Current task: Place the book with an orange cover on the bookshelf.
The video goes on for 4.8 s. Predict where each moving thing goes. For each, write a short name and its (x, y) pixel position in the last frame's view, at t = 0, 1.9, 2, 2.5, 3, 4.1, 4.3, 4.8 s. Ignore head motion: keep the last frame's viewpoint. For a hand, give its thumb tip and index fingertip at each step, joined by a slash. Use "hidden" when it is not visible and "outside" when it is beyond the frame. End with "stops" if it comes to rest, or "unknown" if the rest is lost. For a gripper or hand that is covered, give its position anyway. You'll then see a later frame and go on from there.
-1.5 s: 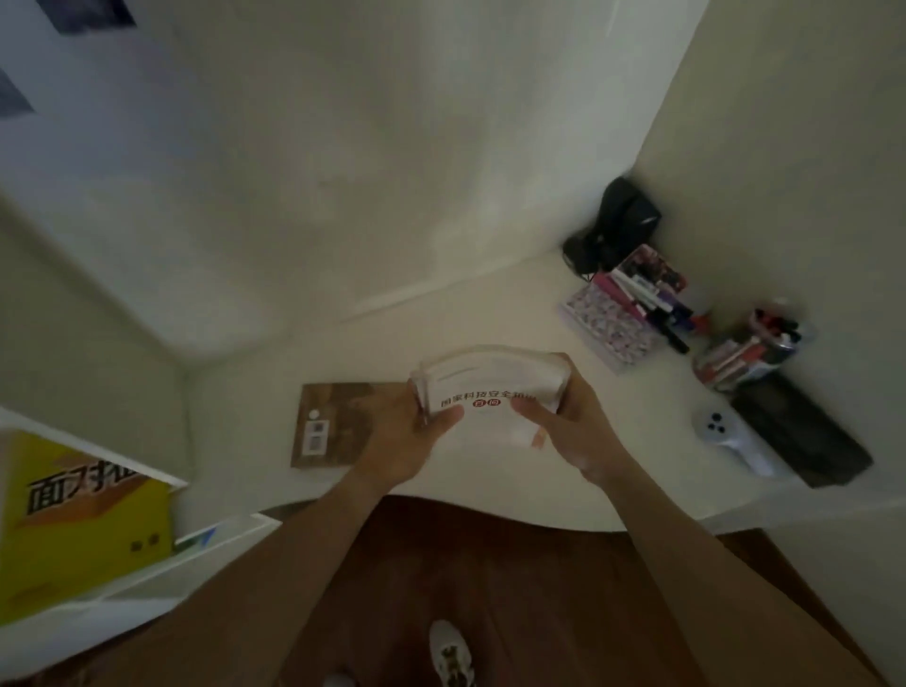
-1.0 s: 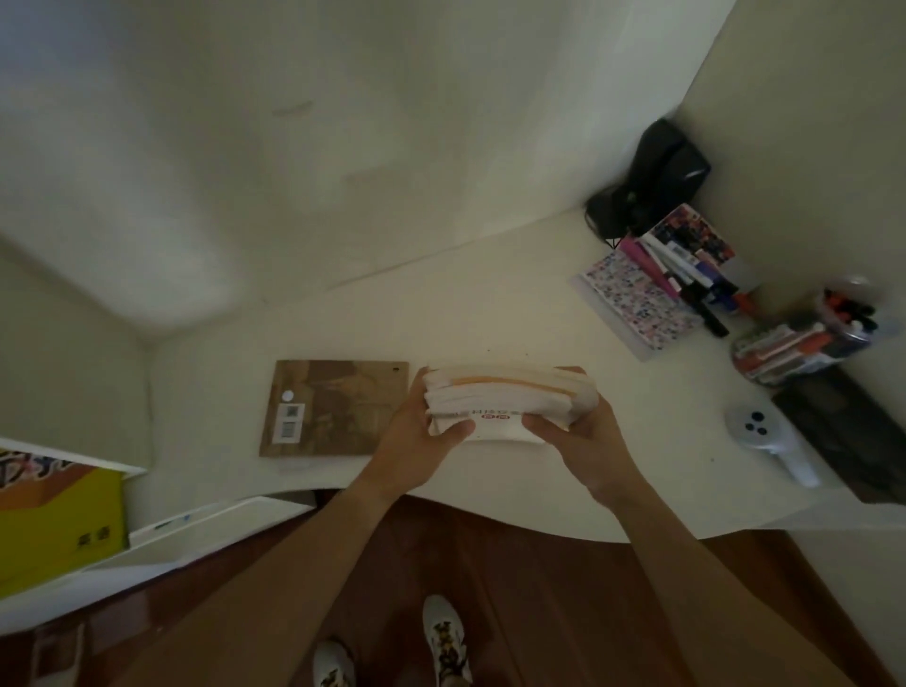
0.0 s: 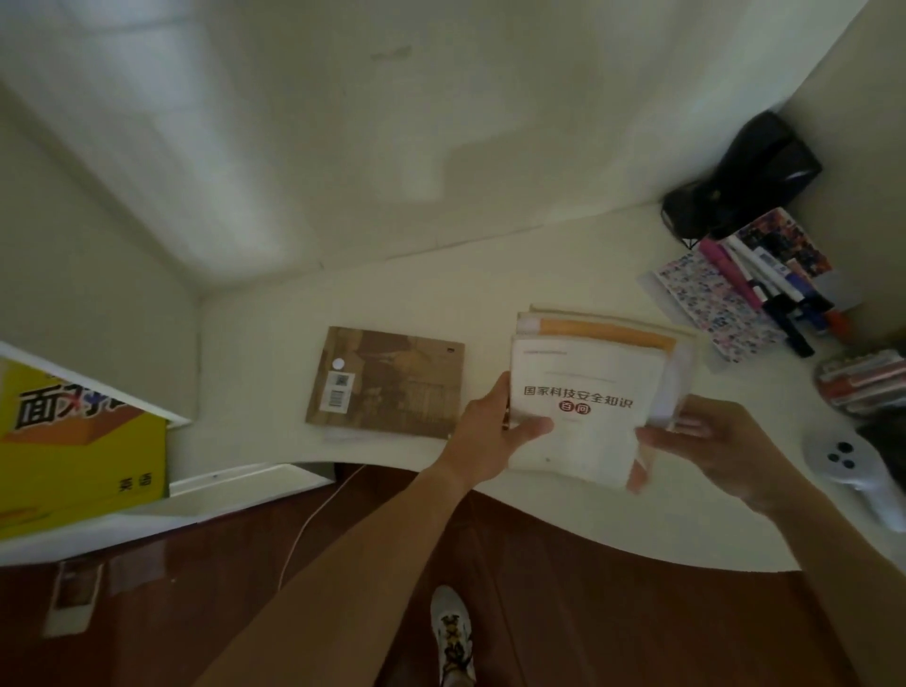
white booklet with red title: (580, 414) (549, 412) (549, 412) (549, 412) hidden hidden hidden hidden
orange and white textbook bundle: (623, 343) (682, 472) (683, 471) (688, 489) (714, 512) (399, 352) (414, 354) (71, 253)
brown book and white deer-cover book stack: (388, 381) (402, 381) (406, 382) (517, 356) (571, 409) (541, 398) (541, 398) hidden
left hand: (547, 420)/(533, 383) (373, 454)/(378, 385) (373, 427)/(383, 375) (483, 358)/(485, 350) (542, 395)/(524, 429) (322, 391)/(289, 356) (320, 403)/(289, 378) outside
right hand: (647, 440)/(636, 411) (747, 504)/(722, 481) (753, 494)/(731, 472) (762, 509)/(739, 493) (776, 523)/(762, 503) (410, 373)/(390, 350) (397, 380)/(385, 363) outside

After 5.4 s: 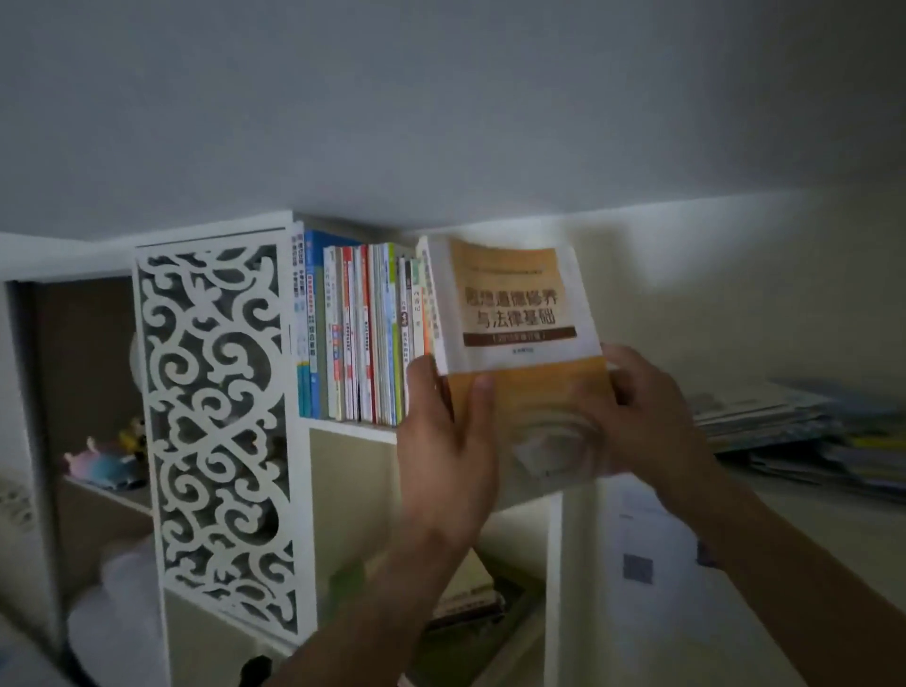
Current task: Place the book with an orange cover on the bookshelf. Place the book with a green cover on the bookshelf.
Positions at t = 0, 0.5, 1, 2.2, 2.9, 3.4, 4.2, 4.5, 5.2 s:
orange and white textbook bundle: (524, 365) (518, 313) (493, 323) (496, 382) stops
book stack with green insect cover: (446, 592) (446, 592) (446, 592) (419, 572) (425, 561) (393, 529) outside outside outside
left hand: (481, 373)/(461, 355) (518, 358)/(495, 334) (499, 366)/(454, 317) (374, 628)/(397, 567) (394, 594)/(402, 544) (326, 583)/(318, 560) outside outside outside
right hand: (566, 381)/(573, 358) (490, 313)/(497, 306) (463, 330)/(480, 300) (476, 651)/(497, 630) (455, 663)/(494, 634) (412, 612)/(434, 586) outside outside outside

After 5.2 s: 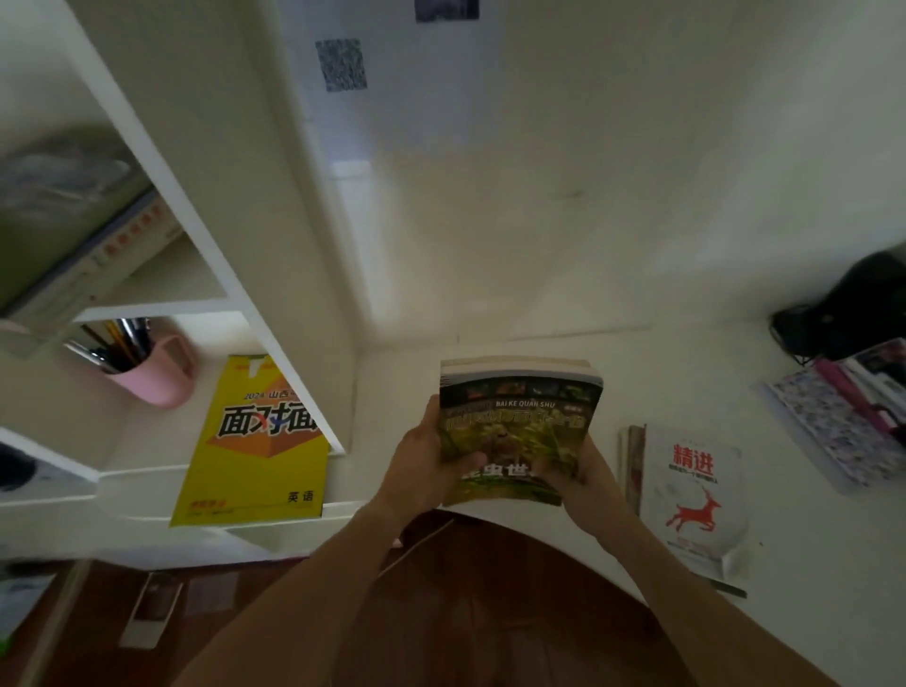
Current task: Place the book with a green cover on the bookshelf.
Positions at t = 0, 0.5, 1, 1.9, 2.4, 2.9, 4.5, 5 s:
right hand: (536, 459)/(544, 417) (281, 70)/outside unknown

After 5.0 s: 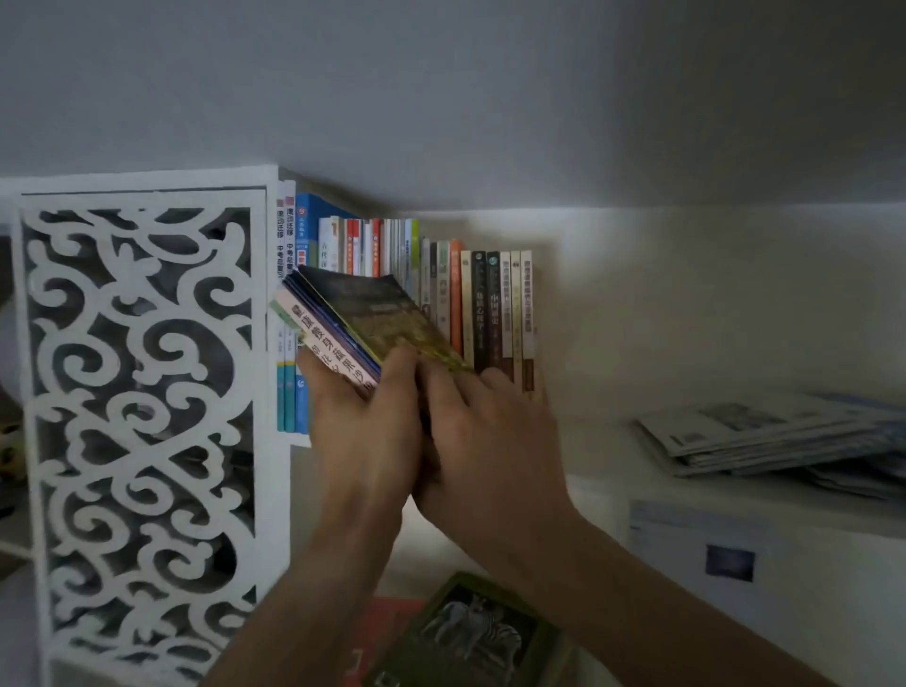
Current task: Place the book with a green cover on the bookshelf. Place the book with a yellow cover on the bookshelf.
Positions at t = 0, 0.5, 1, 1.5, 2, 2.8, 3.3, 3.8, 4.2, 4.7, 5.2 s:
orange and white textbook bundle: (524, 326) (518, 346) (560, 313) (733, 338) (570, 323) (551, 328) (557, 374) stops
book stack with green insect cover: (375, 347) (309, 457) (378, 405) (504, 341) (481, 349) (476, 344) (483, 379) stops
bunch of dark and cream-spined books: (487, 314) (481, 345) (521, 340) (680, 361) (534, 348) (514, 345) (520, 371) stops
left hand: (405, 349)/(358, 327) (280, 405)/(228, 355) (347, 351)/(326, 299) (512, 302)/(477, 265) (507, 332)/(490, 277) (481, 351)/(466, 294) (458, 371)/(435, 312) (409, 669)/(395, 625) outside outside outside
right hand: (401, 451)/(423, 398) (442, 364)/(528, 277) (475, 359)/(574, 292) (627, 362)/(732, 314) (510, 352)/(588, 296) (544, 317)/(565, 323) (522, 367)/(569, 341) outside outside outside outside

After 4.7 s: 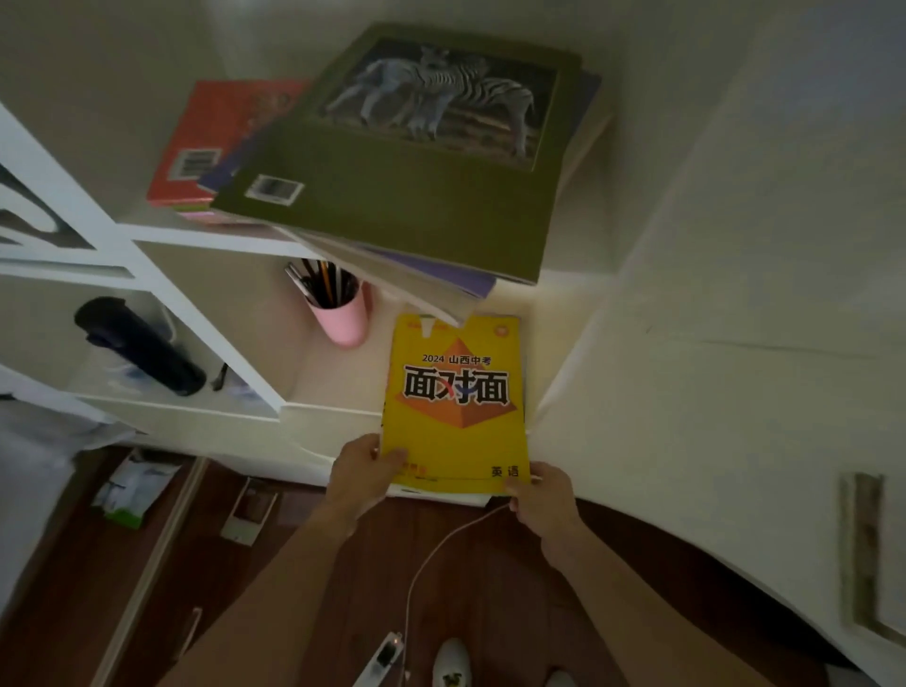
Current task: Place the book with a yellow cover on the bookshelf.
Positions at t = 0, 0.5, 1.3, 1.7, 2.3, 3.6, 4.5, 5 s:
yellow workbook: (454, 404) (590, 619) outside hidden hidden hidden hidden hidden
left hand: (408, 449)/(398, 450) (477, 686)/(461, 590) (666, 467)/(670, 446) unknown
right hand: (508, 489)/(510, 487) (579, 583)/(564, 544) (830, 459)/(821, 423) unknown

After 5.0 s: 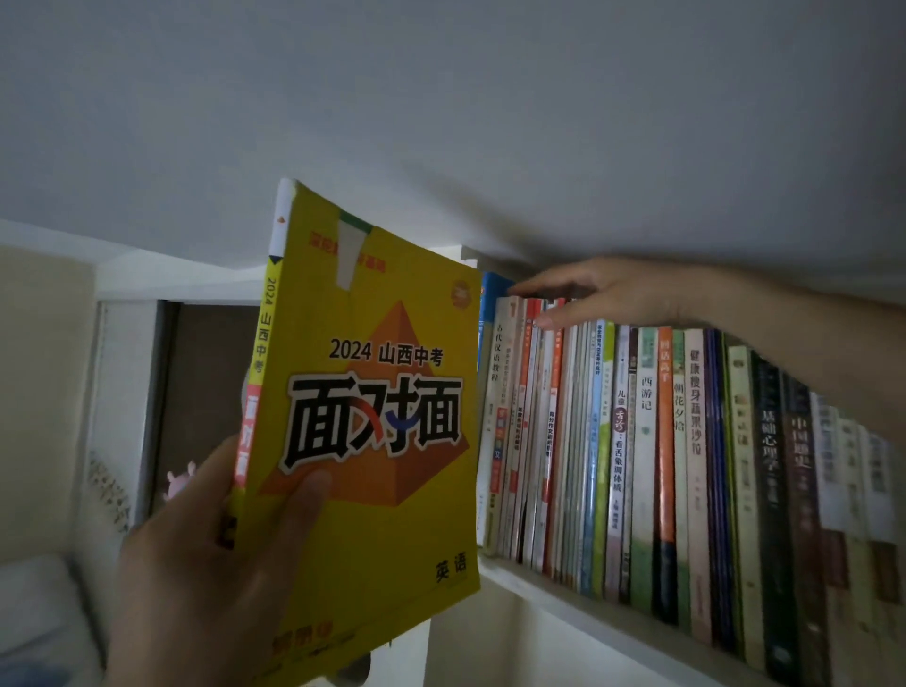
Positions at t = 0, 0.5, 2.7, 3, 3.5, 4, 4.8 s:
yellow workbook: (375, 425) (437, 428) (488, 396) (506, 388) (505, 367) (493, 386) (509, 377)
blue exam book: (488, 305) (488, 305) (488, 305) (488, 305) (488, 305) (488, 305) (490, 350)
right hand: (537, 322)/(507, 296) (548, 328)/(512, 293) (599, 365)/(542, 313) (576, 353)/(541, 320) (566, 351)/(525, 298) (515, 340)/(503, 262) (507, 338)/(522, 260)

